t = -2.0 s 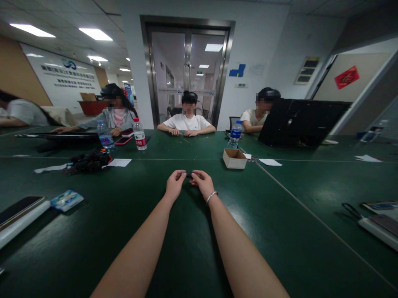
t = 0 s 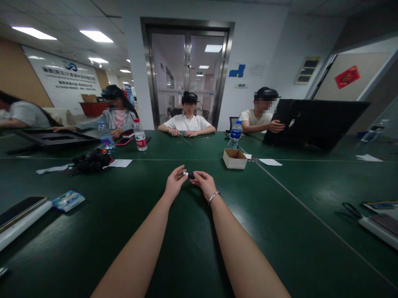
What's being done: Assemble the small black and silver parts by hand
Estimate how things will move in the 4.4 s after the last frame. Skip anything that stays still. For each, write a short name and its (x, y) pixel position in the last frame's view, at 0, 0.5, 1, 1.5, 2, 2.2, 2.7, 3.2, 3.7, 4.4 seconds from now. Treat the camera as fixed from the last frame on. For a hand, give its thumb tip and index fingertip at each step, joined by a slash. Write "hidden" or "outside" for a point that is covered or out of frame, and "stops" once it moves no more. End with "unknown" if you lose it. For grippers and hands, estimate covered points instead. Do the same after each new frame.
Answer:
left hand: (188, 175)/(184, 167) (186, 173)/(184, 172) (187, 175)/(186, 173) (184, 174)/(185, 177) (186, 178)/(185, 173) (183, 174)/(184, 178) (184, 176)/(184, 176) (185, 176)/(183, 173) (186, 180)/(186, 176) (186, 177)/(185, 179)

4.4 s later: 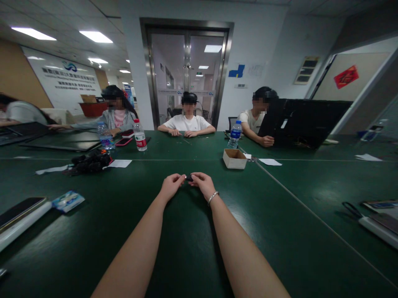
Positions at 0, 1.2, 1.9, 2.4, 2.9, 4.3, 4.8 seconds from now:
small black plastic part: (189, 178) (190, 178) (189, 179) (188, 179) (193, 186) hidden hidden
right hand: (190, 176)/(191, 175) (190, 176)/(191, 175) (190, 176)/(191, 175) (189, 177)/(190, 175) (194, 187)/(192, 188) unknown

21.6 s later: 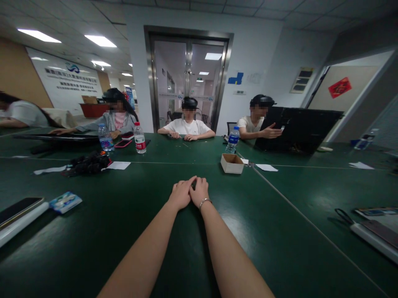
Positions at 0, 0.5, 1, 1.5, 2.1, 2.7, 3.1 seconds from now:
small black plastic part: (194, 185) (194, 188) (191, 183) (192, 180) (188, 178) stops
left hand: (189, 190)/(197, 178) (186, 188)/(189, 185) (185, 179)/(184, 175) (185, 181)/(185, 178) (185, 180)/(185, 178) (184, 178)/(184, 181) (184, 176)/(182, 185)

